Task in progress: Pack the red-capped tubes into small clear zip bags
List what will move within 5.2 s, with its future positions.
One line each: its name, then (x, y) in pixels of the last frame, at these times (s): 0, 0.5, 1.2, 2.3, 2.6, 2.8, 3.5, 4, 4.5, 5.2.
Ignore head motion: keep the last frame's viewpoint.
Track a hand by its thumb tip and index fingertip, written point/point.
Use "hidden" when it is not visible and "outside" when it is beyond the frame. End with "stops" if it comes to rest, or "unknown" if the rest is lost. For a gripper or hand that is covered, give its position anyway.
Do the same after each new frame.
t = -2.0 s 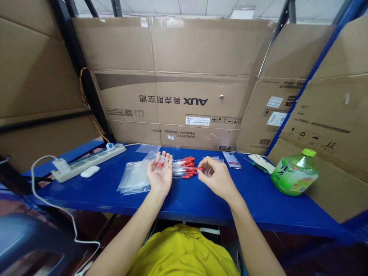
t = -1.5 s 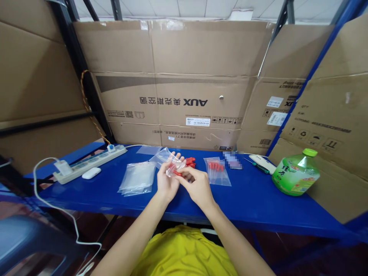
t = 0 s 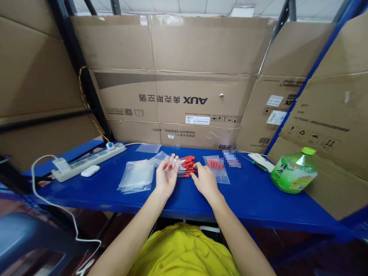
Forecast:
clear zip bag: (163, 162) (164, 161) (162, 163) (163, 161) (172, 158) (172, 159) (172, 160) (166, 161) (161, 163) (165, 162)
red-capped tube: hidden hidden (184, 175) (182, 169) (181, 166) (178, 165) hidden hidden hidden hidden
red-capped tube: hidden hidden hidden hidden hidden hidden hidden (183, 175) (182, 170) (170, 172)
left hand: (171, 161)/(168, 156) (169, 160)/(165, 155) (165, 161)/(162, 158) (167, 160)/(166, 155) (177, 162)/(178, 149) (178, 163)/(178, 149) (179, 164)/(182, 150) (175, 163)/(174, 153) (163, 161)/(161, 159) (167, 158)/(169, 151)
right hand: (192, 173)/(193, 168) (193, 171)/(189, 167) (192, 178)/(188, 175) (188, 170)/(183, 170) (184, 170)/(181, 167) (185, 170)/(182, 167) (187, 167)/(191, 168) (190, 179)/(187, 177) (191, 172)/(187, 172) (175, 178)/(177, 178)

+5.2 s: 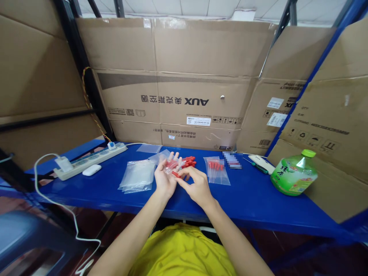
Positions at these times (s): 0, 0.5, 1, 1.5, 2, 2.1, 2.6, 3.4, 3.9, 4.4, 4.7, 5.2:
clear zip bag: (166, 162) (171, 160) (174, 160) (178, 160) (179, 162) (180, 162) (183, 161) (177, 158) (186, 163) (196, 179) (193, 180) (189, 177)
left hand: (168, 159)/(170, 151) (175, 161)/(177, 150) (174, 159)/(181, 152) (179, 160)/(188, 154) (179, 160)/(189, 155) (178, 160)/(190, 156) (183, 162)/(193, 157) (175, 163)/(183, 149) (179, 156)/(195, 162) (190, 164)/(189, 161) (189, 162)/(183, 165) (184, 159)/(180, 162)
right hand: (176, 178)/(177, 178) (176, 175)/(176, 173) (176, 175)/(173, 168) (180, 171)/(180, 169) (183, 172)/(181, 168) (183, 173)/(181, 168) (183, 171)/(182, 171) (189, 170)/(188, 159) (197, 163)/(194, 166) (201, 162)/(201, 163) (201, 162)/(201, 160) (197, 163)/(198, 167)

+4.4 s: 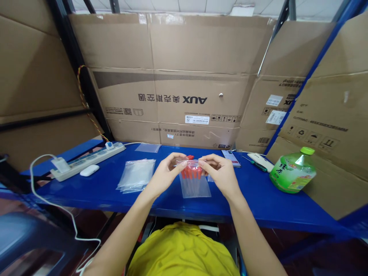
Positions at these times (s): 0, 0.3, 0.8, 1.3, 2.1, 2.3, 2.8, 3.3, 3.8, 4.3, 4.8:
clear zip bag: (194, 178) (191, 179) (187, 176) (187, 182) (185, 182) (187, 181) (187, 182) (189, 180) (185, 182) (191, 179) (185, 177)
left hand: (188, 163)/(187, 160) (187, 161)/(181, 165) (182, 158)/(179, 162) (186, 164)/(184, 169) (186, 165)/(185, 170) (188, 167)/(187, 171) (187, 167)/(187, 172) (186, 165)/(186, 167) (185, 167)/(185, 171) (179, 163)/(178, 165) (180, 164)/(179, 169)
right hand: (199, 161)/(199, 162) (199, 160)/(199, 159) (195, 162)/(196, 166) (187, 170)/(188, 170) (187, 167)/(188, 170) (187, 166)/(189, 170) (188, 168)/(189, 170) (191, 164)/(192, 168) (189, 169)/(189, 171) (197, 164)/(199, 166) (190, 171)/(191, 168)

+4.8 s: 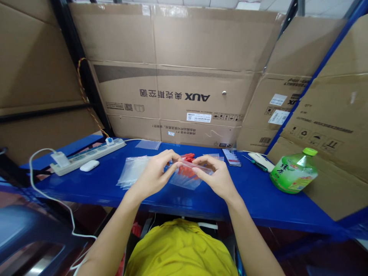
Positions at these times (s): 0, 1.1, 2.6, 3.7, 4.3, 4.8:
clear zip bag: (186, 175) (187, 179) (185, 176) (186, 172) (209, 169) (227, 169)
left hand: (182, 162)/(180, 167) (190, 167)/(189, 168) (188, 163)/(185, 168) (180, 158)/(174, 163) (168, 147)/(168, 147) (139, 159)/(134, 154)
right hand: (192, 169)/(192, 166) (192, 168)/(193, 171) (192, 166)/(193, 170) (195, 158)/(197, 165) (212, 157)/(212, 158) (230, 164)/(231, 155)

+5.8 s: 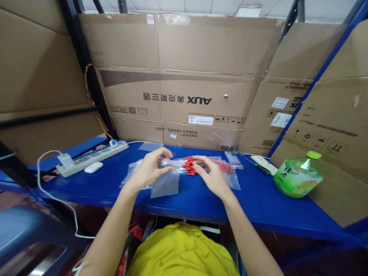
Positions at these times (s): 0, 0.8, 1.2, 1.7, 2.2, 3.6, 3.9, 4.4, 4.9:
clear zip bag: (165, 179) (188, 161) (192, 162) (194, 159) (197, 162) (197, 153) (178, 160) (173, 158) (172, 159)
left hand: (175, 166)/(171, 159) (191, 165)/(187, 172) (190, 166)/(188, 173) (194, 169)/(191, 178) (193, 167)/(190, 177) (188, 158)/(192, 163) (179, 155)/(183, 150) (176, 153)/(176, 147) (174, 154)/(173, 152)
right hand: (193, 165)/(191, 159) (189, 169)/(191, 170) (190, 169)/(194, 172) (193, 164)/(192, 173) (194, 165)/(193, 174) (201, 161)/(204, 155) (185, 170)/(190, 161) (190, 166)/(192, 161) (194, 168)/(194, 165)

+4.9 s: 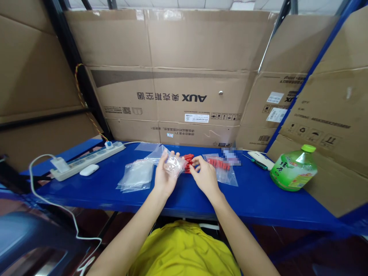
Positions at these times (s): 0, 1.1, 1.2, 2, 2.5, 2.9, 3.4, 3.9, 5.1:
clear zip bag: (166, 159) (160, 162) (160, 162) (158, 163) (158, 163) (165, 161) (168, 160) (160, 165) (159, 165)
red-capped tube: hidden hidden hidden (180, 167) (185, 161) (170, 170) (172, 165) (162, 166) (161, 165)
left hand: (170, 153)/(169, 151) (156, 156)/(157, 157) (156, 156)/(157, 157) (154, 156)/(156, 157) (152, 156)/(155, 157) (165, 155)/(166, 153) (172, 156)/(173, 151) (161, 160)/(159, 158) (157, 160)/(157, 158)
right hand: (191, 166)/(191, 164) (186, 176)/(181, 170) (186, 176)/(181, 170) (191, 170)/(181, 166) (197, 161)/(194, 160) (178, 173)/(175, 171) (183, 171)/(182, 172) (194, 166)/(188, 162) (193, 166)/(186, 167)

